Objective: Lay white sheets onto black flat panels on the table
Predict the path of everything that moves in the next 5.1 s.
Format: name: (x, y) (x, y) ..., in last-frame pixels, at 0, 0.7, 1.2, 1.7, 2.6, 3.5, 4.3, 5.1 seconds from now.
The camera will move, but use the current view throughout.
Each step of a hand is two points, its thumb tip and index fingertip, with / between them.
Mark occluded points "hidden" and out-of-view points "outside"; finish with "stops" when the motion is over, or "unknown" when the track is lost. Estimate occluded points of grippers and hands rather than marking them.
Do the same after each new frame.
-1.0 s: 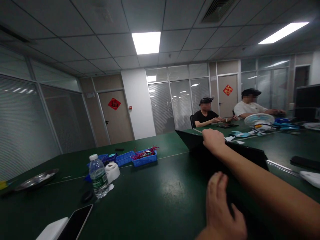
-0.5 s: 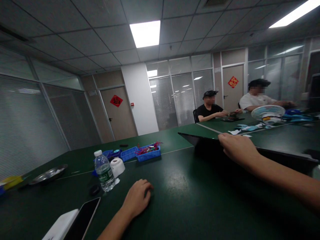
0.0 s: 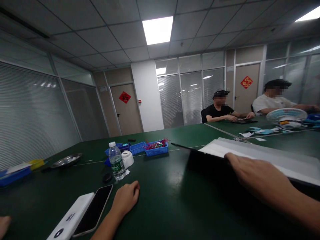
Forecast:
black flat panel: (235, 175) (195, 195) (187, 191) (187, 191) (187, 191) (187, 191) hidden hidden
opaque white sheet: (260, 165) (260, 165) (244, 170) (248, 172) (206, 187) (202, 190) (192, 195) (186, 192)
translucent white sheet: hidden (253, 164) (253, 164) (253, 164) (253, 164) (253, 164) (245, 160) (248, 161)
left hand: (136, 189)/(138, 190) (136, 187)/(129, 198) (139, 187)/(133, 200) (141, 186)/(135, 200) (143, 184)/(135, 199) (148, 199)/(150, 181) (146, 199)/(149, 190) (147, 202)/(150, 188)
right hand: (241, 169)/(227, 162) (216, 237)/(195, 230) (217, 174)/(212, 168) (231, 170)/(226, 173) (202, 212)/(191, 208) (233, 172)/(230, 170) (234, 171)/(232, 168) (240, 169)/(233, 166)

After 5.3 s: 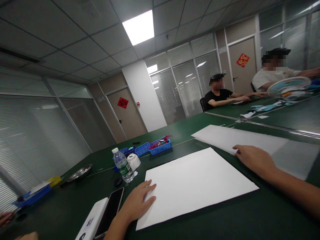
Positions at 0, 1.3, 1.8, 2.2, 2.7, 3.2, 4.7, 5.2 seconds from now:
translucent white sheet: (238, 145) (194, 181) (193, 182) (192, 183) (191, 183) (189, 183) hidden hidden
translucent white sheet: hidden (241, 141) (241, 141) (241, 141) (241, 141) (240, 141) (188, 181) (190, 182)
left hand: (154, 198)/(155, 185) (147, 188)/(149, 180) (149, 187)/(149, 180) (150, 188)/(149, 179) (150, 189)/(149, 179) (150, 190)/(149, 179) (148, 189)/(151, 180) (147, 187)/(147, 181)

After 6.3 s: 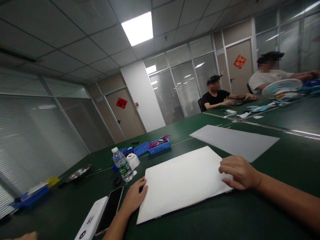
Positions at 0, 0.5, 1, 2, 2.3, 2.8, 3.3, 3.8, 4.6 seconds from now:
translucent white sheet: (234, 141) (234, 141) (233, 140) (203, 144) (184, 169) (182, 172) (182, 172) (183, 172) (183, 177)
left hand: (147, 186)/(148, 179) (147, 186)/(147, 179) (147, 186)/(148, 180) (148, 186)/(148, 180) (147, 187)/(149, 183) (147, 187)/(148, 181) (142, 181)/(145, 178) (139, 178)/(144, 177) (141, 177)/(146, 184)
right hand: (222, 177)/(224, 176) (225, 155)/(232, 161) (222, 155)/(222, 155) (220, 162)/(213, 160) (220, 178)/(215, 179) (221, 176)/(222, 178) (222, 177)/(224, 181) (223, 176)/(224, 179) (222, 172)/(223, 176)

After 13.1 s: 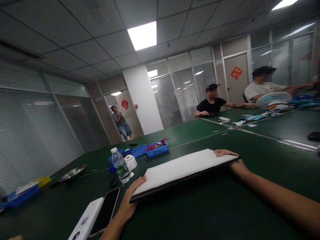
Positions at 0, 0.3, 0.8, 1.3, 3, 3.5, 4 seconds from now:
black flat panel: (187, 179) (185, 175) (184, 180) (217, 171) hidden (171, 188) (175, 192)
translucent white sheet: (182, 168) (181, 166) (183, 168) (207, 157) (217, 154) (217, 154) hidden
left hand: (141, 193)/(146, 180) (140, 191)/(145, 180) (143, 191)/(145, 177) (139, 187)/(139, 176) (135, 186)/(138, 182) (142, 194)/(146, 183) (142, 196)/(147, 188)
right hand: (219, 157)/(219, 158) (223, 158)/(230, 141) (210, 172)/(201, 169) (232, 168)/(221, 159) unknown

